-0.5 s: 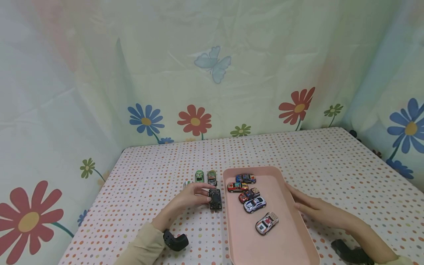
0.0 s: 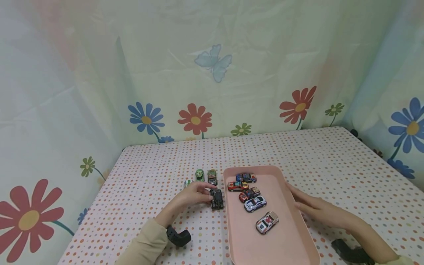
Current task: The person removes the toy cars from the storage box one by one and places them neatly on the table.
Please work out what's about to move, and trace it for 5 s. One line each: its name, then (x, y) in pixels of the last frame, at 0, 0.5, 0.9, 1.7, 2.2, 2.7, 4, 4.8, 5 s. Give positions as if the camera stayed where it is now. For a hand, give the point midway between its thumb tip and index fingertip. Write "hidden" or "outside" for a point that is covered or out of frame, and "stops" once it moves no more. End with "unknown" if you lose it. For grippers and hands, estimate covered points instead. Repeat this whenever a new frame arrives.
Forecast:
left hand: (224, 193) (223, 193) (221, 193) (242, 186) (287, 197) (286, 199) (282, 222) (284, 221) (286, 218)

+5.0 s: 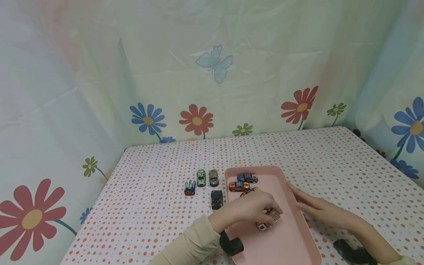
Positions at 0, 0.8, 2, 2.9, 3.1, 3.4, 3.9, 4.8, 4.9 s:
white and red toy car: (268, 219) (269, 218) (248, 192) (211, 196) (207, 199) (204, 204) (205, 207) (205, 210) (205, 210)
left hand: (288, 219) (285, 206) (258, 179) (221, 183) (217, 186) (215, 191) (217, 195) (217, 198) (216, 198)

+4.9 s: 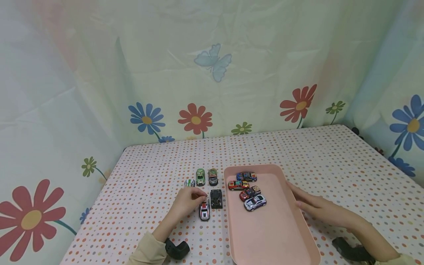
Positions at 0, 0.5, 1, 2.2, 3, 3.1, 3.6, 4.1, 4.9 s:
left hand: (216, 197) (215, 188) (236, 174) (273, 193) (268, 203) (268, 203) (268, 202) (269, 199) (270, 193)

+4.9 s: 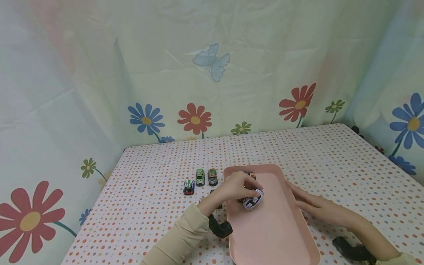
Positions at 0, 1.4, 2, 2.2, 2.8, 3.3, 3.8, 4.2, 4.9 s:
white and blue toy car: (253, 199) (245, 185) (225, 183) (219, 183) (195, 199) (192, 210) (192, 215) stops
left hand: (270, 193) (254, 174) (232, 172) (226, 172) (203, 189) (201, 197) (202, 202) stops

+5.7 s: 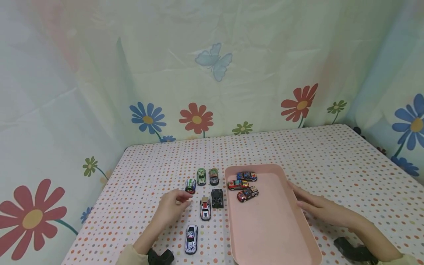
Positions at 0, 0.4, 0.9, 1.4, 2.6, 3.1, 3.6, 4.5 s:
left hand: (201, 200) (213, 186) (244, 173) (260, 175) (264, 190) (265, 193) stops

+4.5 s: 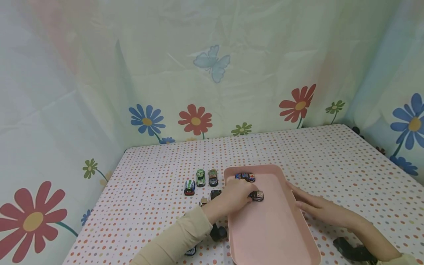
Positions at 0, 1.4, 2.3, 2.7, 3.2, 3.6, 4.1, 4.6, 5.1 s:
dark red and black toy car: (254, 196) (246, 176) (208, 180) (189, 188) (173, 207) (179, 209) stops
left hand: (264, 196) (257, 177) (219, 181) (201, 189) (186, 208) (190, 209) (190, 208) (190, 208) (192, 202)

